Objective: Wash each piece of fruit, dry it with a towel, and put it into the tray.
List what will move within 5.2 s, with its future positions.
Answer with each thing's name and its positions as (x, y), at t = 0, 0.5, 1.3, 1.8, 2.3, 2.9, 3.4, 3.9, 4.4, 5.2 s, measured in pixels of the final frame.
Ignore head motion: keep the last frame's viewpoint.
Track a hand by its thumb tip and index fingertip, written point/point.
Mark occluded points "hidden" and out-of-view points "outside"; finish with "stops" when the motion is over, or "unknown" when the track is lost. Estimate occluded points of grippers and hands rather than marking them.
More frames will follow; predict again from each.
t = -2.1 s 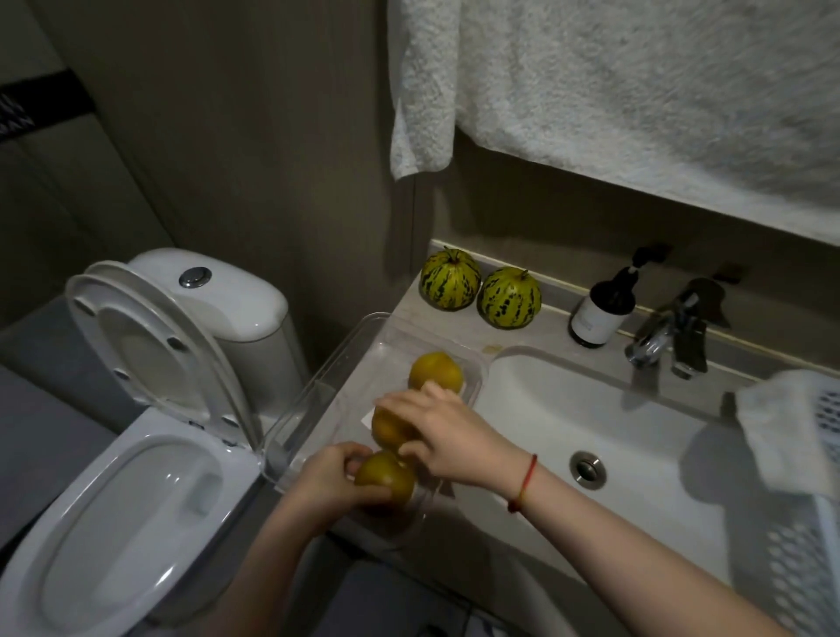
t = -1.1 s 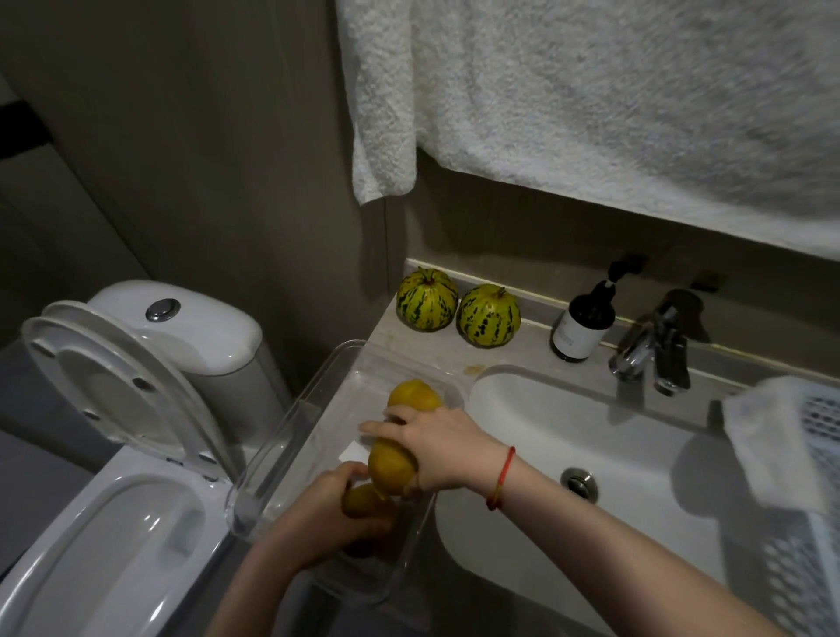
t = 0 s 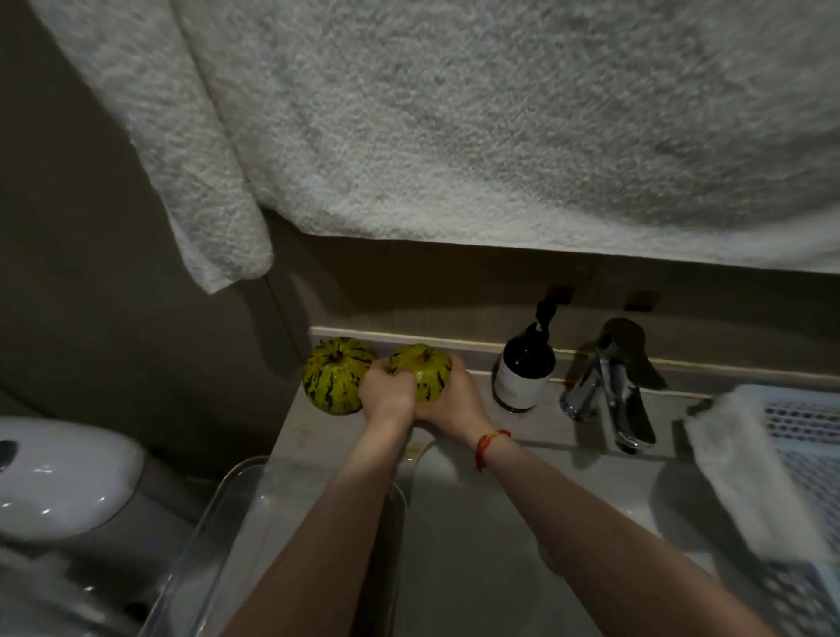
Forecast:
green striped melon: (420, 374) (489, 445) (581, 501) (588, 499) (593, 494) (586, 497) (595, 501) (592, 494) (590, 492) (598, 510)
left hand: (399, 370)/(391, 359) (488, 432)/(481, 419) (578, 482)/(558, 469) (586, 479)/(565, 465) (595, 475)/(568, 463) (576, 456)/(574, 446) (581, 447)/(575, 457) (593, 446)/(593, 459) (549, 454)/(575, 486) (560, 458)/(578, 496)
right hand: (395, 409)/(433, 358) (454, 495)/(507, 412) (653, 363)/(645, 404) (652, 354)/(652, 375) (664, 343)/(653, 378) (602, 452)/(586, 462) (596, 472)/(597, 450) (570, 480)/(591, 447) (611, 447)/(592, 456) (587, 489)/(604, 460)

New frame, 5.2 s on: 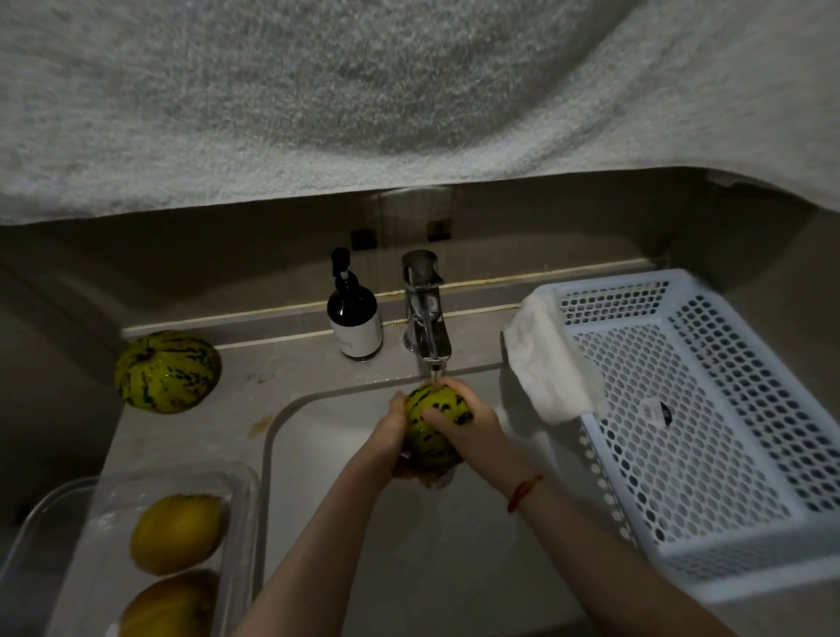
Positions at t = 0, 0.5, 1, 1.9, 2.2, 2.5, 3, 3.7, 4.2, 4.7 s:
left hand: (399, 391)/(425, 419) (421, 390)/(424, 403) (414, 383)/(451, 410) (405, 385)/(443, 408) (419, 379)/(417, 375) (434, 377)/(426, 372) (420, 379)/(441, 399) (408, 374)/(436, 405) (415, 372)/(431, 388) (410, 377)/(435, 407)
right hand: (420, 411)/(429, 381) (419, 398)/(414, 394) (424, 407)/(436, 373) (405, 428)/(413, 372) (431, 375)/(422, 383) (436, 370)/(419, 378) (421, 385)/(421, 390) (415, 428)/(437, 371) (455, 376)/(411, 399) (435, 394)/(435, 383)

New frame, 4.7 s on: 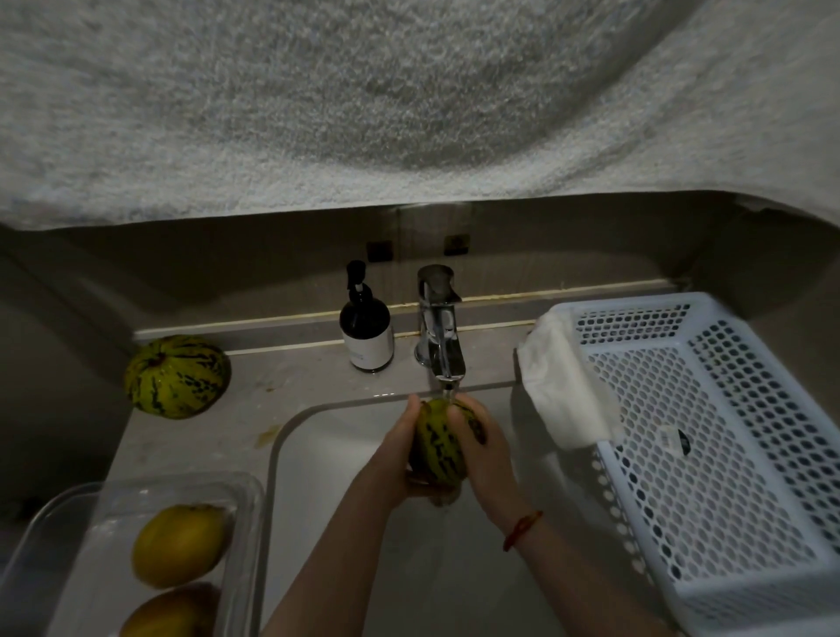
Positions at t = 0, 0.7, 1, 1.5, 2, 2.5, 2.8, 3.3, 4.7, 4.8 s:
green striped melon: (444, 441) (440, 439) (447, 437) (447, 430) (443, 438) (428, 439) (397, 434) (349, 361) (351, 331) (350, 331)
left hand: (420, 393)/(445, 424) (422, 403)/(461, 426) (422, 401)/(449, 425) (431, 390)/(473, 408) (422, 396)/(457, 417) (402, 398)/(442, 419) (395, 427)/(396, 420) (317, 335)/(359, 347) (319, 308)/(373, 316) (318, 309)/(373, 319)
right hand: (445, 411)/(445, 400) (431, 407)/(429, 401) (463, 405)/(446, 399) (467, 388)/(451, 381) (446, 276)/(466, 304) (452, 302)/(471, 323) (455, 294)/(466, 301) (333, 254)/(355, 261) (338, 273)/(356, 266) (337, 273)/(356, 266)

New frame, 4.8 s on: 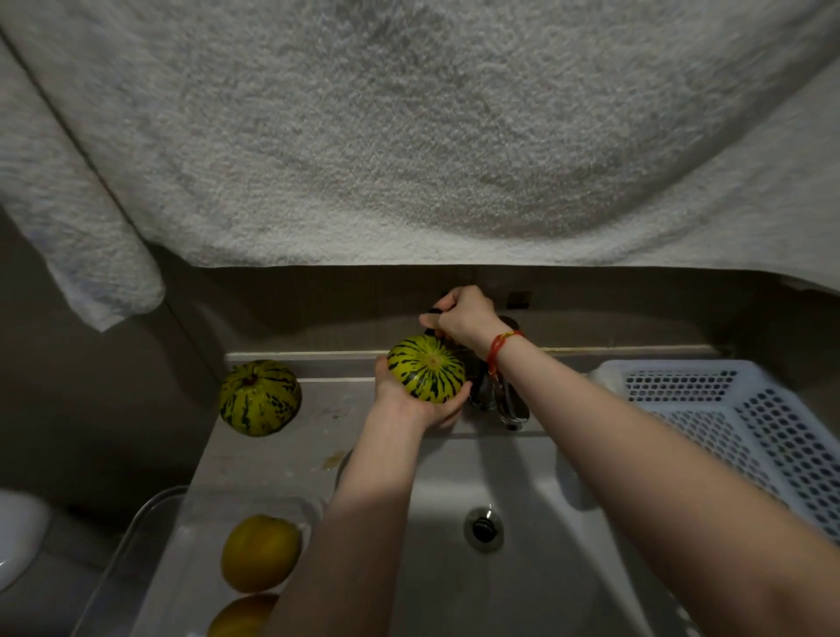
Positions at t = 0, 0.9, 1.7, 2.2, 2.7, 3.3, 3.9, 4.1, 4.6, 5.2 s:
green striped melon: (425, 369) (433, 450) (474, 483) (506, 492) (514, 475) (513, 487) (543, 488) (539, 494) (521, 502) (523, 493)
left hand: (400, 347)/(446, 360) (410, 401)/(449, 433) (445, 443)/(496, 473) (504, 425)/(487, 434) (483, 427)/(541, 459) (523, 435)/(507, 430) (561, 448)/(537, 425) (529, 424)/(543, 452) (496, 450)/(542, 485) (485, 436)/(523, 476)
right hand: (416, 317)/(433, 312) (429, 382)/(406, 379) (481, 430)/(467, 422) (526, 444)/(517, 424) (541, 429)/(509, 426) (541, 451)/(522, 439) (558, 432)/(523, 444) (548, 445)/(537, 431) (552, 462)/(538, 438) (500, 486)/(534, 432)

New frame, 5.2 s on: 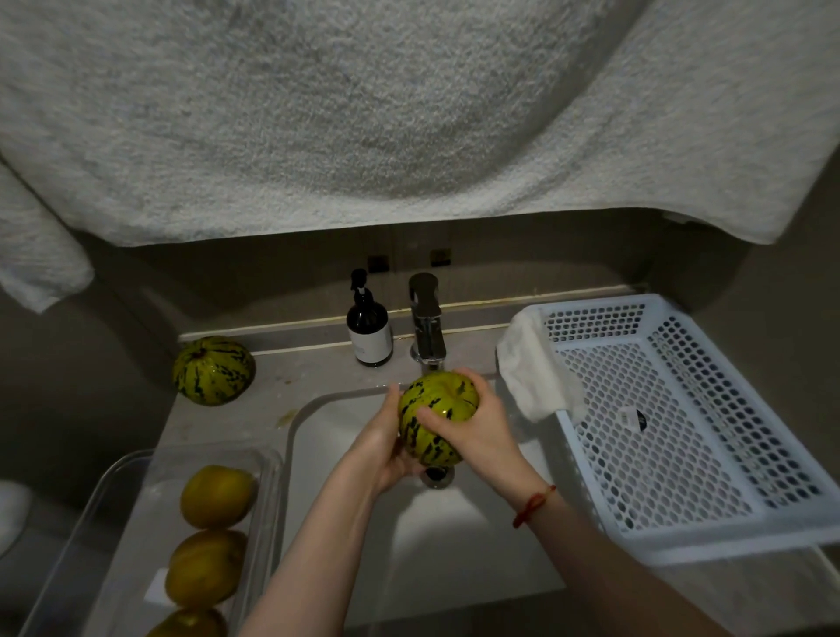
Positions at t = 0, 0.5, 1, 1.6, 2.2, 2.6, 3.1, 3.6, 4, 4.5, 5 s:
green striped melon: (437, 418) (439, 412) (449, 404) (432, 426) (413, 434) (424, 436) (404, 441) (417, 431) (418, 433) (416, 435) (390, 425)
left hand: (404, 375)/(439, 405) (418, 378)/(456, 403) (430, 359)/(428, 338) (413, 383)/(449, 405) (410, 378)/(437, 411) (429, 397)/(429, 388) (408, 408)/(436, 415) (398, 382)/(417, 386) (411, 388)/(428, 396) (416, 392)/(442, 415) (369, 389)/(394, 405)
right hand: (412, 412)/(445, 366) (449, 363)/(442, 364) (475, 358)/(450, 355) (432, 373)/(432, 376) (401, 412)/(396, 387) (430, 389)/(417, 401) (382, 449)/(368, 423) (432, 382)/(427, 386) (426, 387)/(419, 378) (433, 406)/(421, 388) (455, 330)/(442, 336)

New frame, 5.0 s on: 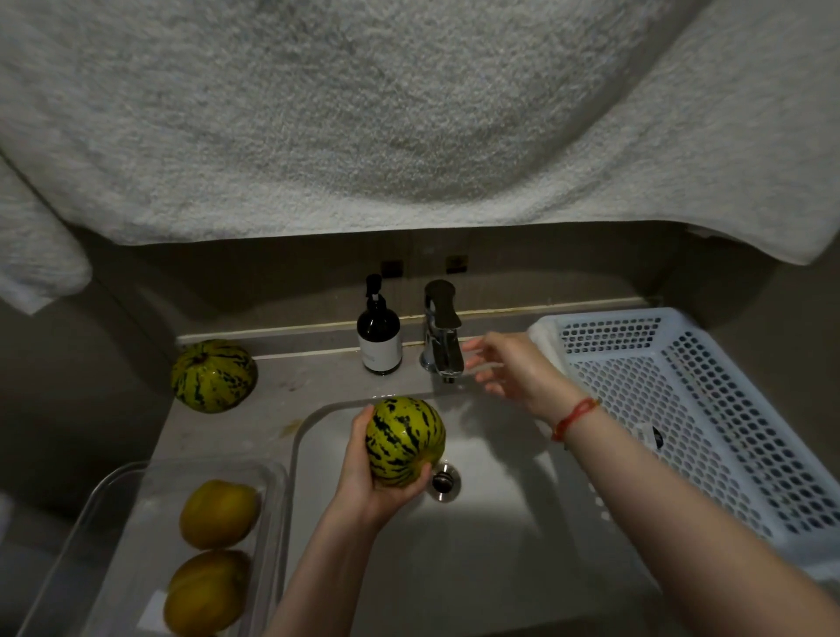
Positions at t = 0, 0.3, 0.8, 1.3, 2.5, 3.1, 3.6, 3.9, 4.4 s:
green striped melon: (406, 441) (406, 438) (413, 439) (417, 437) (465, 431) (442, 422) (421, 426) (428, 429) (444, 434)
left hand: (383, 402)/(410, 420) (383, 398)/(409, 415) (393, 399)/(420, 415) (397, 399)/(423, 418) (459, 383)/(477, 399) (430, 381)/(445, 404) (399, 387)/(419, 409) (423, 392)/(459, 404) (412, 418)/(442, 421)
right hand: (476, 342)/(462, 349) (449, 345)/(436, 342) (445, 330)/(436, 322) (447, 338)/(433, 322) (475, 404)/(449, 408) (435, 419)/(444, 391) (434, 386)/(426, 396) (423, 387)/(419, 396) (452, 389)/(441, 402)

